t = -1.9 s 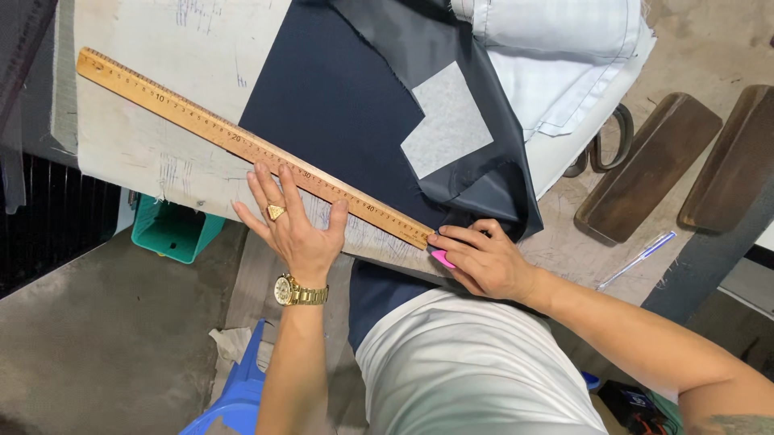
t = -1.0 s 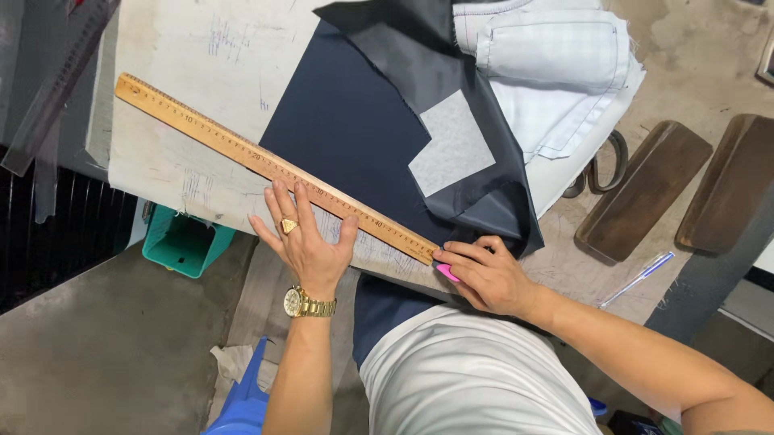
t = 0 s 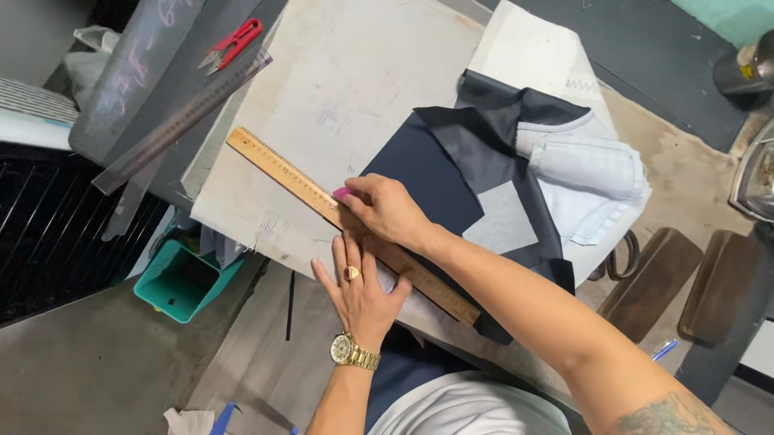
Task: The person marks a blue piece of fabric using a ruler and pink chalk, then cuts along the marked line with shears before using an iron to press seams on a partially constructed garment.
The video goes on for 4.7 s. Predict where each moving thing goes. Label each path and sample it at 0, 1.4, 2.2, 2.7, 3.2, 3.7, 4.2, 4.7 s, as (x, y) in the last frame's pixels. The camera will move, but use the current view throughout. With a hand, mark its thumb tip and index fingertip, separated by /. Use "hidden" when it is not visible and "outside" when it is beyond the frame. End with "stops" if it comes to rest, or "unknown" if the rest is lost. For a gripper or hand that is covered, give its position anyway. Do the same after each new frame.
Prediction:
wooden ruler: (348, 222) (381, 231) (349, 263) (312, 122) (291, 111) stops
pink tailor's chalk: (341, 193) (470, 299) (516, 358) (410, 299) (272, 193) stops
navy jacket panel with white interfacing: (496, 187) (496, 187) (496, 187) (496, 187) (496, 187) (506, 198) (529, 209) outside
left hand: (402, 272)/(369, 249) (411, 271)/(373, 238) (337, 300)/(311, 284) (271, 178)/(273, 163) (288, 197)/(267, 195) (398, 208)/(393, 152) (480, 198)/(498, 198) outside
right hand: (344, 193)/(356, 208) (483, 308)/(477, 302) (530, 369)/(517, 359) (425, 312)/(418, 299) (375, 282)/(378, 298) (385, 278)/(423, 263) (474, 290)/(495, 244) (485, 196)/(497, 151)

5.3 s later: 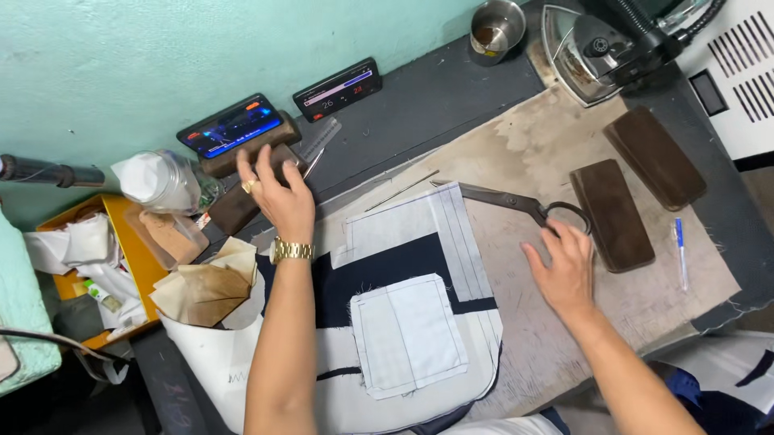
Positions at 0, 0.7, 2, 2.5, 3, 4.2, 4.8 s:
metal tailor's shears: (520, 203) (514, 175) (472, 120) (472, 120) (472, 120) hidden hidden
steam iron: (607, 51) (607, 51) (607, 51) (607, 51) (642, 118) (596, 299) (596, 299)
left hand: (288, 163)/(269, 148) (300, 141)/(273, 125) (426, 313)/(429, 298) (399, 207)/(389, 184) (455, 289)/(455, 270) (481, 339)/(489, 314) (484, 305)/(476, 307)
right hand: (522, 245)/(536, 235) (524, 189)/(535, 187) (541, 294)/(545, 280) (531, 117)/(536, 90) (664, 96)/(666, 99) (515, 346)/(523, 329) (511, 348)/(505, 346)

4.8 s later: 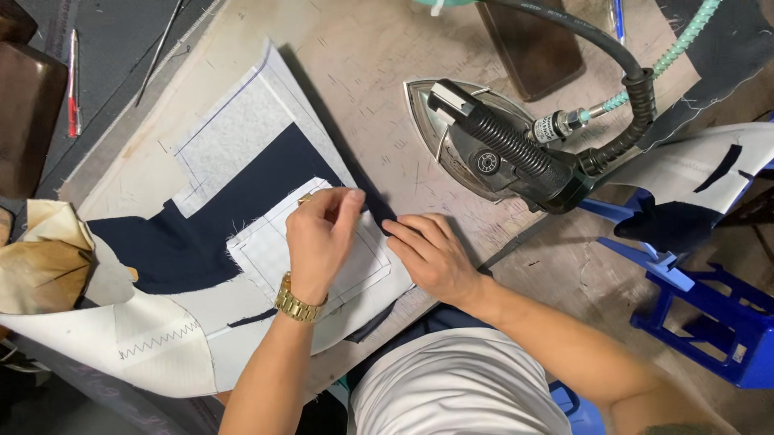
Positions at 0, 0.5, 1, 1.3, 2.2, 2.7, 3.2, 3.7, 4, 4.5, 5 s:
left hand: (357, 194)/(355, 198) (348, 200)/(343, 205) (368, 215)/(373, 197) (375, 217)/(375, 198) (383, 213)/(369, 190) (383, 213)/(369, 190) (384, 214)/(369, 189) (373, 202)/(358, 177) (365, 195)/(355, 173) (369, 193)/(353, 170) (374, 193)/(352, 166)
right hand: (394, 239)/(387, 239) (387, 247)/(384, 243) (392, 257)/(388, 247) (403, 263)/(401, 255) (403, 267)/(402, 257) stops

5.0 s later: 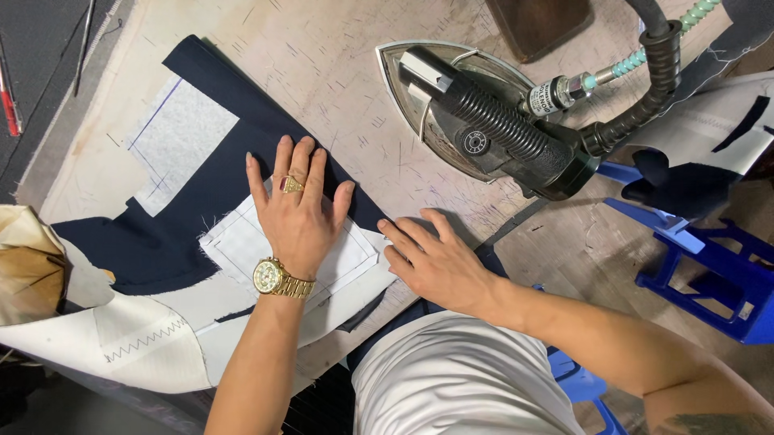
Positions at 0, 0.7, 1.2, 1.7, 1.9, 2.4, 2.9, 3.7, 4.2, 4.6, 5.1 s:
navy jacket panel with white interfacing: (223, 244) (220, 249) (212, 261) (206, 266) (206, 266) (206, 266) (206, 266) (206, 266) (206, 266) (206, 266) (205, 255)
steam iron: (484, 120) (484, 120) (484, 120) (470, 121) (443, 170) (420, 197) (397, 190) (407, 179) (400, 179) stops
dark wooden pressing block: (539, 24) (539, 24) (539, 24) (539, 24) (539, 24) (539, 24) (539, 24) outside (266, 209) (314, 250) (315, 252)
left hand: (352, 178)/(325, 149) (353, 198)/(322, 148) (362, 219)/(320, 149) (361, 221)/(320, 150) (361, 222)/(321, 152) (361, 222)/(321, 151) (326, 195)/(292, 137) (455, 36)/outside (294, 234)/(248, 196) (318, 252)/(283, 222) (283, 115)/(267, 137)
right hand: (389, 261)/(391, 247) (389, 262)/(391, 249) (416, 251)/(407, 237) (443, 135)/(455, 73) (406, 196)/(416, 163) (389, 237)/(411, 208) (346, 222)/(398, 202) (361, 220)/(401, 190) (356, 217)/(400, 194) (360, 226)/(400, 201) (360, 222)/(393, 189)

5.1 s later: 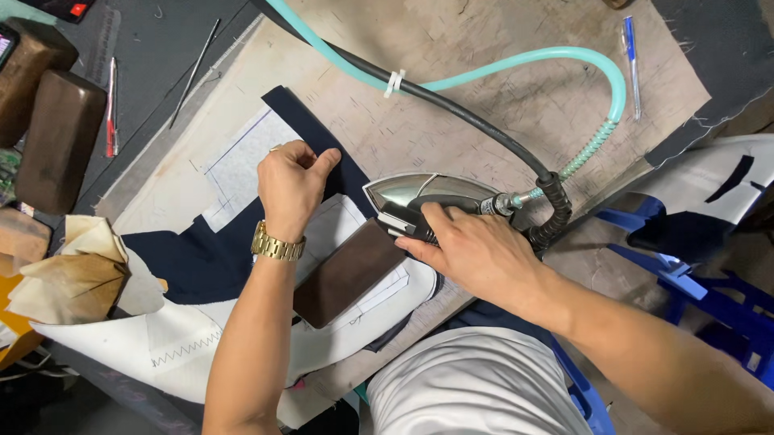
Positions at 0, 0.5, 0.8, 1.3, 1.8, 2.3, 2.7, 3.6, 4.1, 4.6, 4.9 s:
navy jacket panel with white interfacing: (254, 272) (250, 271) (244, 273) (241, 270) (235, 268) (236, 271) (240, 271) (238, 278) (239, 279) (241, 278) (250, 285)
steam iron: (433, 213) (427, 205) (404, 182) (384, 157) (363, 132) (323, 37) (415, 112) (304, 57) (425, 153) (364, 184) (334, 181)
left hand: (335, 155)/(320, 172) (333, 154)/(318, 169) (318, 138)/(302, 144) (302, 124)/(287, 133) (281, 109)/(276, 118) (279, 102)/(274, 114) (279, 102)/(272, 114) (257, 126)/(272, 107) (260, 136)/(262, 125) (259, 138)/(269, 113) (279, 174)/(278, 141)
right hand: (406, 245)/(431, 220) (401, 240)/(436, 225) (375, 216)/(415, 200) (362, 195)/(401, 176) (335, 167)/(379, 153) (275, 34)/(324, 28) (393, 147)/(420, 136) (264, 54)/(313, 48) (409, 162)/(435, 152) (349, 206)/(386, 187) (304, 178)/(346, 163)

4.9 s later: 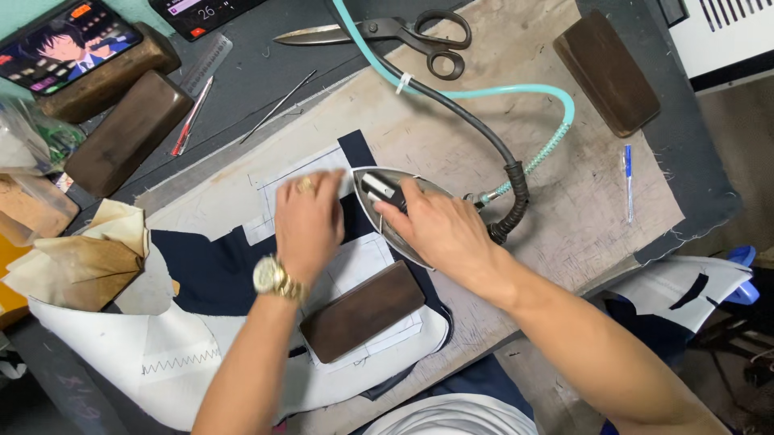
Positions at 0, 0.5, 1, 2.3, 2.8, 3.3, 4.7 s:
navy jacket panel with white interfacing: (256, 296) (256, 296) (256, 296) (256, 296) (272, 300) (254, 295) (270, 295)
steam iron: (409, 213) (388, 148) (408, 96) (535, 16) (535, 16) hidden hidden
dark wooden pressing block: (363, 311) (375, 302) (387, 222) (488, 201) (517, 205) stops
left hand: (333, 201)/(344, 172) (385, 326)/(376, 287) (418, 217)/(380, 200) (521, 208)/(474, 186) (445, 354)/(431, 343) (337, 356)/(346, 356) (378, 403)/(369, 391)
right hand: (380, 206)/(409, 202) (357, 130)/(395, 125) (356, 95)/(376, 84) unknown

